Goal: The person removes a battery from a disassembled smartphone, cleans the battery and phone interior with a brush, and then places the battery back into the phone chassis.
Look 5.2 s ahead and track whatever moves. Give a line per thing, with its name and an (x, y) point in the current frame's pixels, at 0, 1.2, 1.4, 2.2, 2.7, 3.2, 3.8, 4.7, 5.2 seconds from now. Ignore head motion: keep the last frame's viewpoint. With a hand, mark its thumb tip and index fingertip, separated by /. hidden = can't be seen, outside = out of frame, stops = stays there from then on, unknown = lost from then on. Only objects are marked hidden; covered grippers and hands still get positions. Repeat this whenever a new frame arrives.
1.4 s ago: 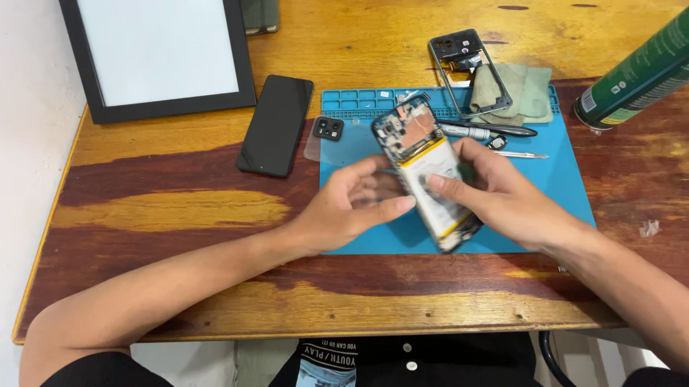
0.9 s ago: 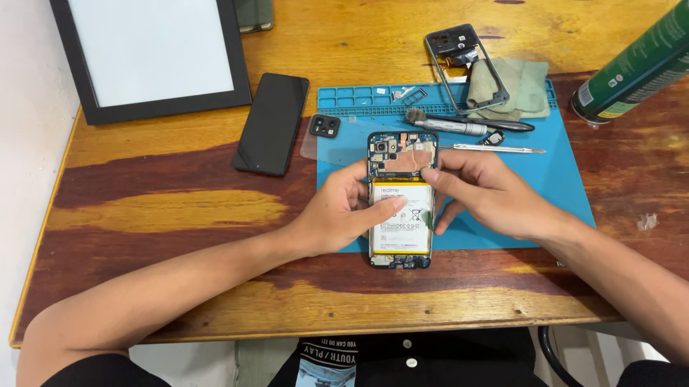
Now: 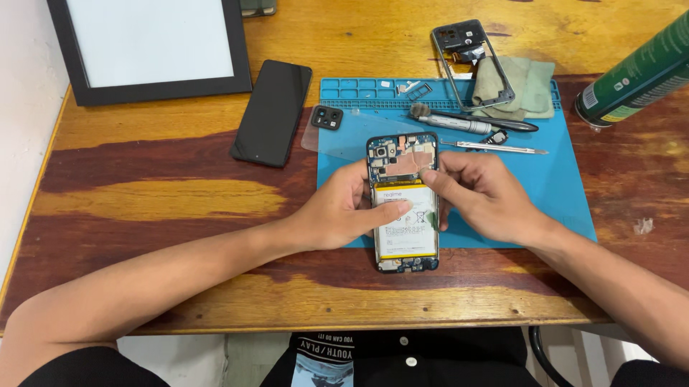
opened smartphone with exposed battery: (404, 203) (403, 219) (402, 221) (404, 225) (405, 228) stops
left hand: (405, 210)/(415, 187) (397, 185)/(411, 180) (397, 189)/(406, 186) (402, 196)/(420, 181) (403, 199)/(420, 183) stops
right hand: (427, 178)/(422, 197) (425, 181)/(419, 196) (446, 160)/(435, 181) (446, 171)/(434, 185) (443, 173)/(434, 188) (444, 175)/(434, 188) (451, 169)/(437, 187) (445, 171)/(437, 194) (446, 170)/(434, 192)

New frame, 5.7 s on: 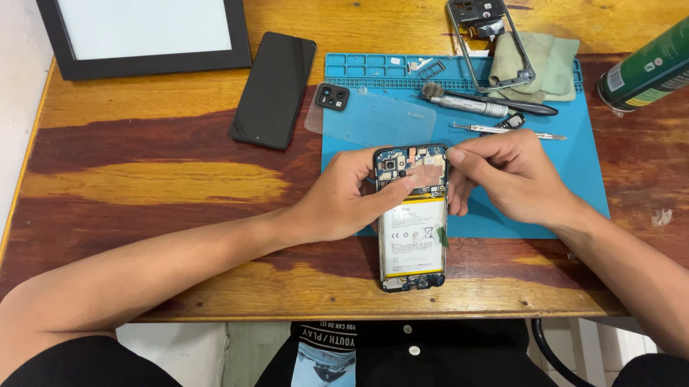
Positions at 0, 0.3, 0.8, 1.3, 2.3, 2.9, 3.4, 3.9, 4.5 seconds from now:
opened smartphone with exposed battery: (410, 218) (410, 213) (410, 202) (409, 202) (419, 184) (423, 174) (425, 178) (428, 177) (433, 176)
left hand: (412, 188)/(429, 173) (408, 182)/(426, 164) (408, 163)/(425, 155) (401, 164)/(421, 150) (402, 166)/(407, 149) (392, 147)/(402, 144) (398, 148)/(405, 146) (397, 152)/(405, 147) (397, 157)/(407, 146)
right hand: (458, 156)/(442, 176) (459, 145)/(447, 143) (431, 198)/(418, 178) (433, 205)/(416, 176) (417, 229)/(423, 153) (428, 229)/(400, 159) (427, 226)/(398, 165) (431, 222)/(402, 169) (433, 219)/(407, 167)

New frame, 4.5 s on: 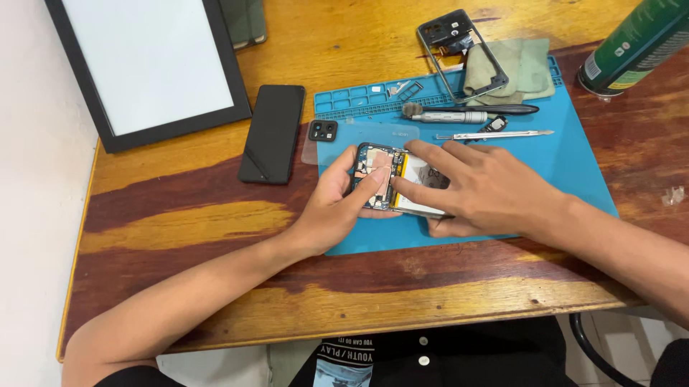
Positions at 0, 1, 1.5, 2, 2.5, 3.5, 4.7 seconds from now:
opened smartphone with exposed battery: (416, 183) (413, 189) (415, 188) (429, 190) (437, 198) (428, 196) (431, 195)
black-handled brush: (474, 109) (474, 109) (474, 109) (474, 109) (474, 109) (481, 113) (471, 155)
left hand: (381, 171)/(391, 160) (385, 181)/(386, 167) (386, 180)/(386, 167) (385, 182)/(392, 159) (404, 231)/(391, 170) (382, 239)/(373, 176) (382, 234)/(370, 180)
right hand: (428, 223)/(391, 178) (425, 230)/(397, 165) (425, 222)/(404, 155) (457, 228)/(404, 159) (465, 231)/(415, 162) (506, 113)/(513, 92) (472, 137)/(492, 127)

